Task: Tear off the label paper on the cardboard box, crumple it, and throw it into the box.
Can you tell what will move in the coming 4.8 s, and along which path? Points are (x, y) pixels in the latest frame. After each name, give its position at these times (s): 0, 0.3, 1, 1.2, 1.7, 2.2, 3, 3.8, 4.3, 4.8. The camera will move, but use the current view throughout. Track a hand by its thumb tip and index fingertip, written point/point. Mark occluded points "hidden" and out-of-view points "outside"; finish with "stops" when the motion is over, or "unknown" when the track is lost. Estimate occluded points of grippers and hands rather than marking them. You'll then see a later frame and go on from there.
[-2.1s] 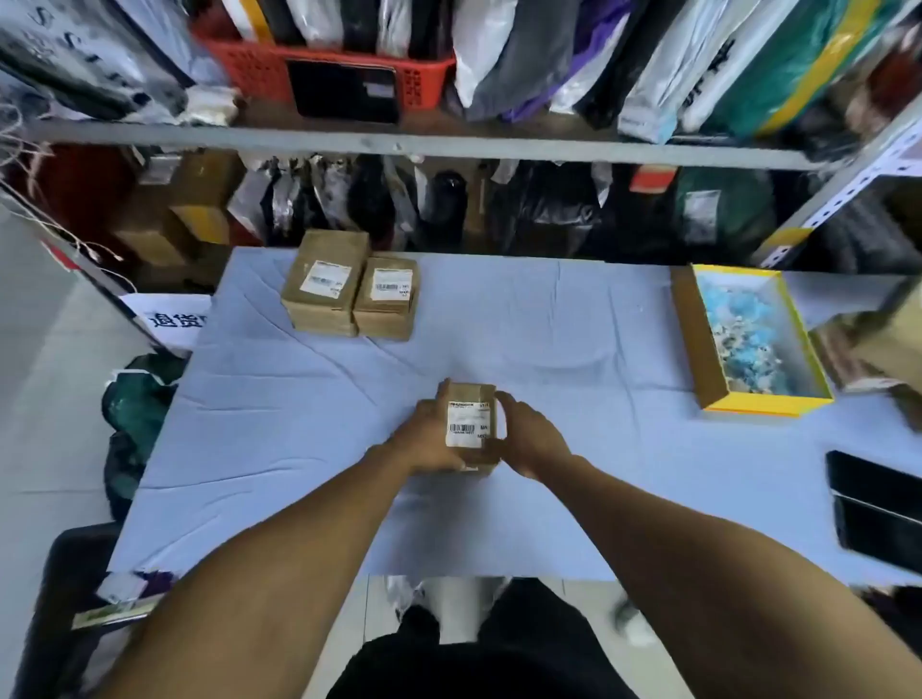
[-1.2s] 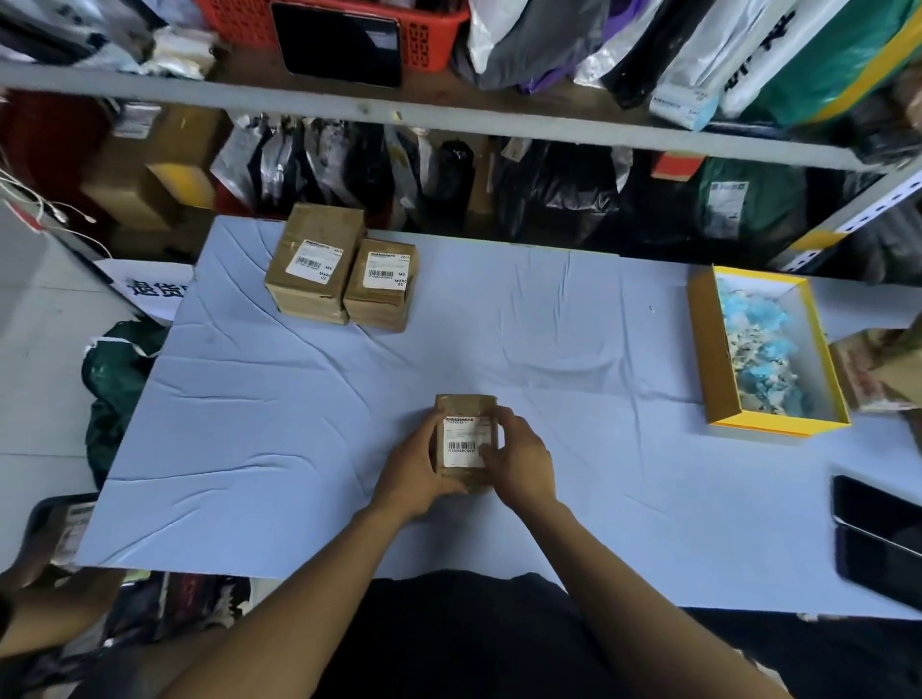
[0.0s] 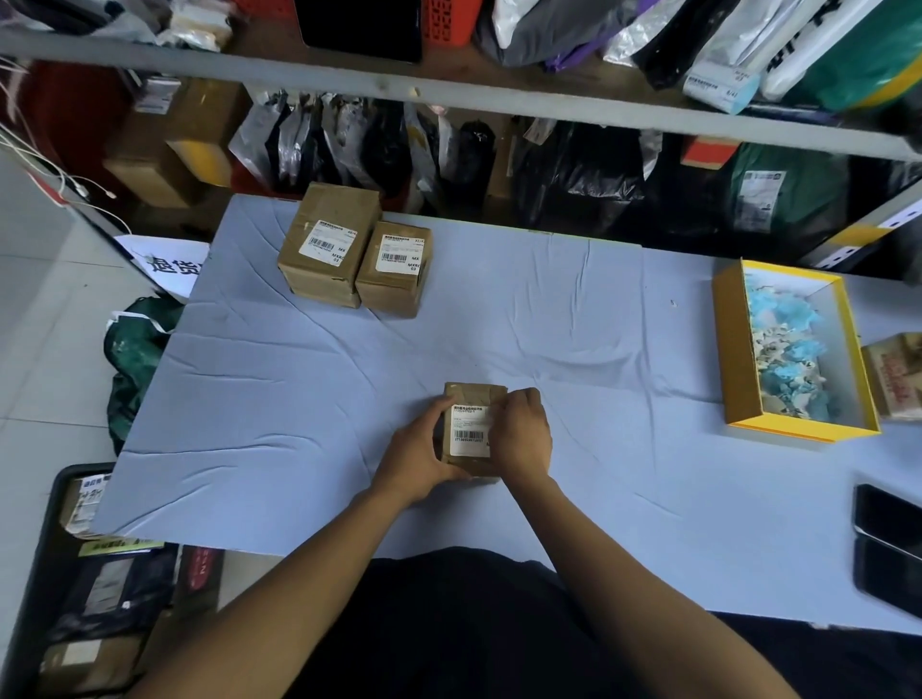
right hand: (509, 411)/(509, 409) (500, 408)/(501, 399) (499, 417)/(491, 411) (494, 416)/(490, 413) (493, 410)/(496, 409) (495, 409)/(498, 408) (495, 407)/(499, 406) (494, 406)/(496, 406) (493, 408)/(497, 408) (494, 411)/(497, 415)

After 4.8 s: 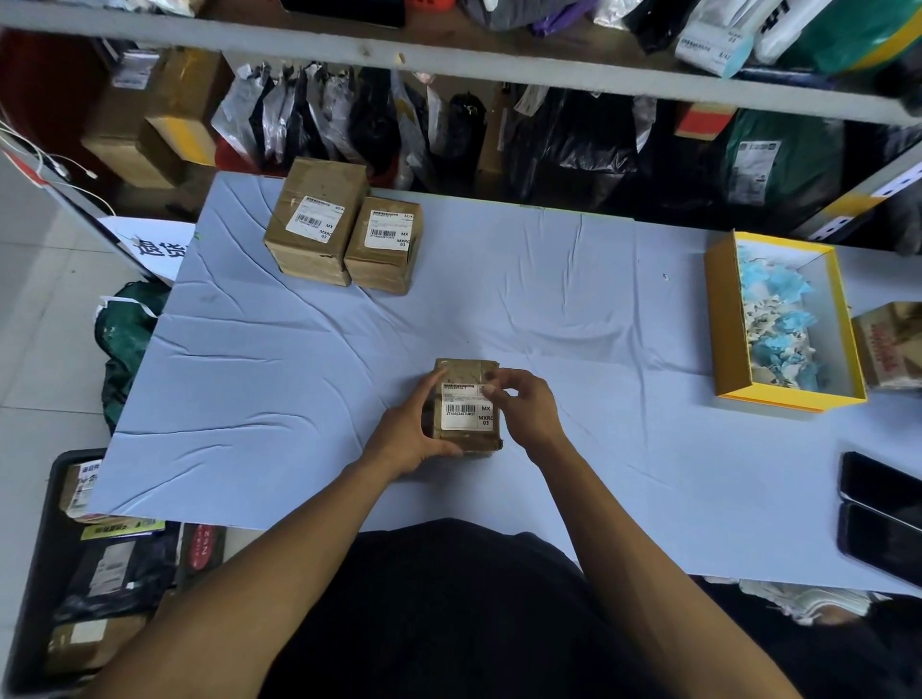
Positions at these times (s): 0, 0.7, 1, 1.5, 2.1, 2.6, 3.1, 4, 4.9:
white barcode label: (467, 406) (468, 403) (471, 385) (482, 314) (489, 317) (506, 301) (485, 325) (469, 368) (531, 409)
left hand: (463, 452)/(445, 367) (465, 450)/(444, 367) (466, 449)/(444, 362) (452, 434)/(443, 354) (462, 444)/(454, 352) (467, 436)/(454, 345) (460, 382)/(453, 365) (479, 361)/(476, 346) (549, 393)/(534, 393)
right hand: (485, 385)/(489, 389) (491, 387)/(487, 397) (497, 375)/(493, 378) (443, 423)/(482, 331) (478, 437)/(491, 339) (466, 417)/(501, 327) (482, 368)/(488, 327) (508, 341)/(499, 334) (566, 398)/(546, 382)

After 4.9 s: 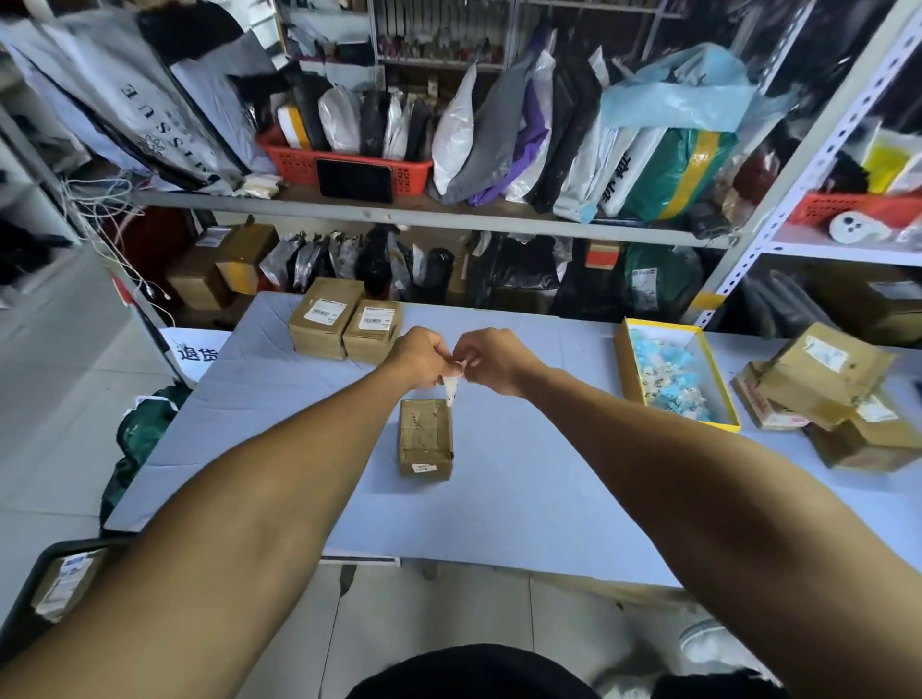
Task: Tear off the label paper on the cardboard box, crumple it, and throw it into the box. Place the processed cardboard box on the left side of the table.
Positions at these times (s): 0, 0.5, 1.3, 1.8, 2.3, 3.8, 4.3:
white barcode label: (451, 380) (483, 353) (472, 369) (479, 366) (476, 361) hidden hidden
left hand: (464, 373)/(452, 368) (482, 366)/(481, 351) (471, 369)/(468, 368) (473, 370)/(477, 361) (463, 353)/(469, 351) (693, 341)/(693, 349) (687, 363)/(675, 319)
right hand: (470, 369)/(460, 363) (494, 346)/(494, 355) (479, 366)/(475, 368) (492, 364)/(489, 365) (490, 352)/(486, 368) (745, 362)/(740, 350) (714, 352)/(711, 340)

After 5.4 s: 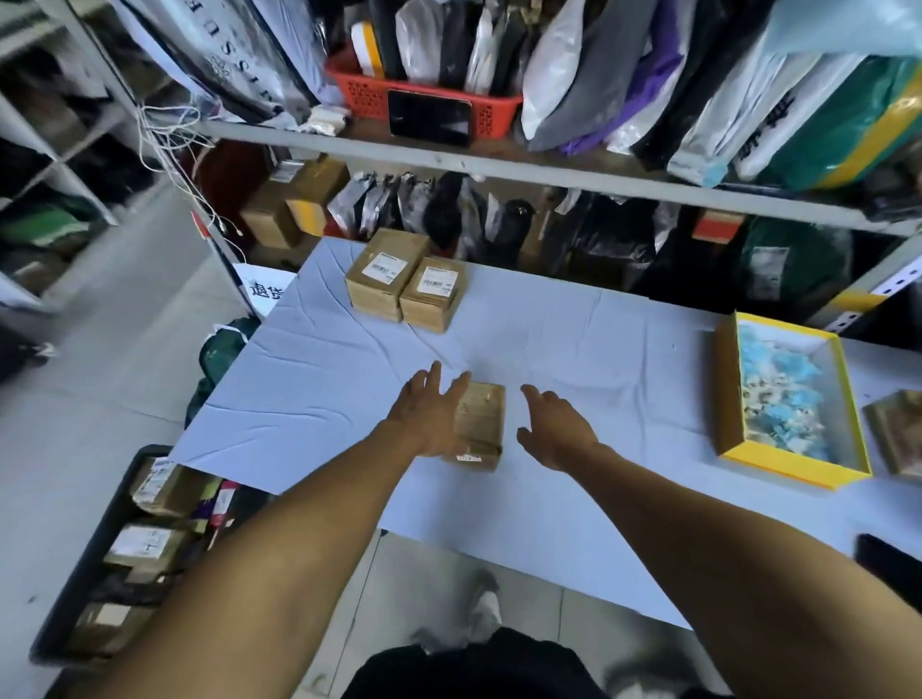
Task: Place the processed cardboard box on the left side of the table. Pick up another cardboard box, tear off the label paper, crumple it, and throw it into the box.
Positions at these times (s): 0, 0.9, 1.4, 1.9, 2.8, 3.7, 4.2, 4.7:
small taped cardboard box: (480, 424) (484, 344) (512, 277) (514, 289) (512, 297) stops
large brown cardboard box: (386, 274) (386, 274) (386, 274) (386, 274) (375, 270) (457, 440) (525, 492) (524, 495)
white barcode label: (383, 268) (383, 268) (383, 268) (383, 268) (369, 269) (462, 457) (530, 511) (531, 512)
left hand: (468, 445)/(463, 369) (471, 375)/(477, 307) (507, 297)/(510, 255) (494, 302)/(504, 282) (349, 294)/(351, 251) (440, 502)/(435, 444) (506, 533)/(501, 478) (510, 538)/(507, 460)
right hand: (524, 428)/(527, 388) (463, 375)/(489, 311) (505, 298)/(528, 245) (504, 306)/(521, 275) (373, 293)/(385, 246) (455, 501)/(475, 428) (548, 524)/(555, 495) (556, 523)/(556, 502)

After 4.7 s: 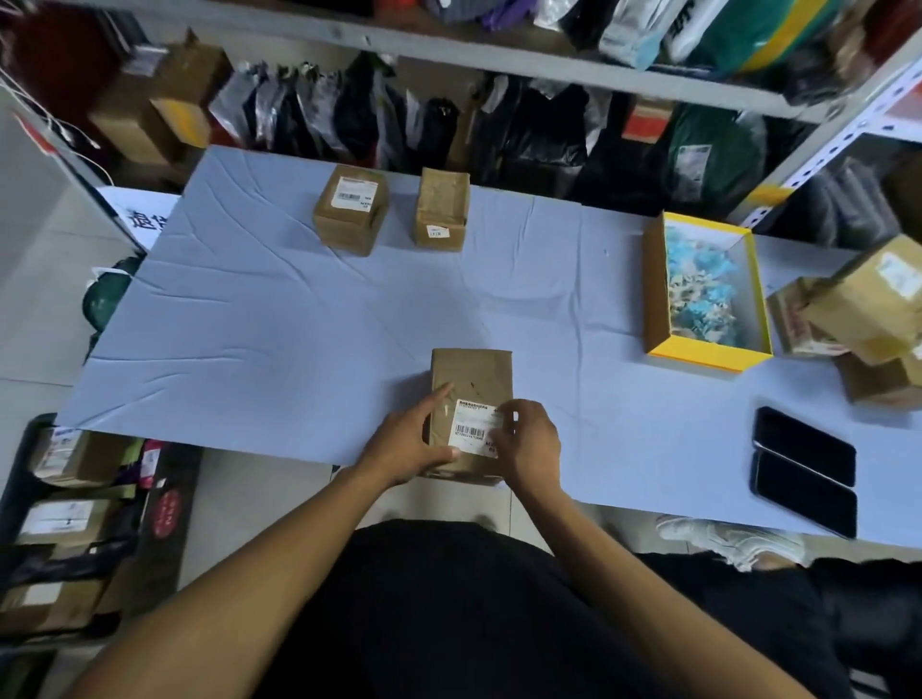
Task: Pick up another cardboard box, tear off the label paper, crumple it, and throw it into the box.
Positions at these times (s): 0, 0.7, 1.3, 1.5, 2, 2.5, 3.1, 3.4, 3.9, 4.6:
left hand: (458, 455)/(450, 380) (459, 455)/(452, 379) (470, 469)/(452, 380) (469, 459)/(454, 381) (469, 458)/(456, 374) (467, 463)/(456, 375) stops
right hand: (502, 434)/(501, 414) (501, 414)/(497, 416) (498, 418)/(496, 419) (497, 418)/(500, 420) (498, 418)/(503, 421) (496, 419)/(502, 422) (495, 417)/(503, 420) (496, 418)/(504, 423) (494, 413)/(505, 418) (499, 409)/(505, 413)

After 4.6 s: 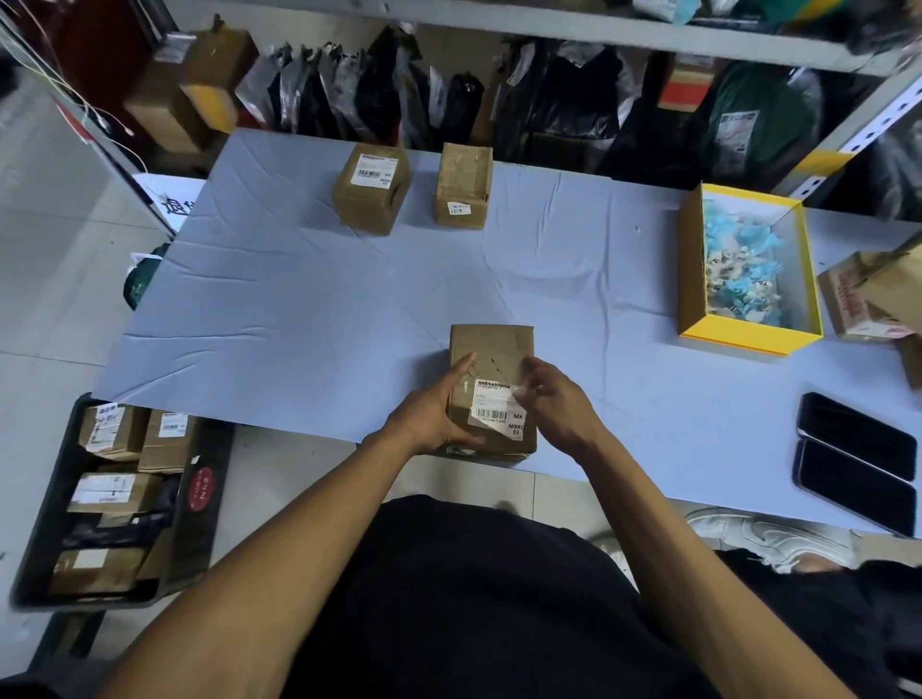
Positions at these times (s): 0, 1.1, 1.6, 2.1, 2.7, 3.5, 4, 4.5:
white barcode label: (498, 408) (448, 290) (518, 283) (560, 345) (552, 346) (582, 346) stops
left hand: (482, 444)/(473, 353) (480, 409)/(451, 364) (458, 385)/(436, 374) (459, 367)/(467, 329) (460, 370)/(483, 347) (464, 383)/(482, 353) (464, 384)/(482, 353) (464, 384)/(483, 363)
right hand: (518, 386)/(524, 391) (500, 381)/(457, 295) (501, 382)/(518, 294) (489, 393)/(551, 347) (489, 391)/(545, 351) (505, 383)/(567, 346) stops

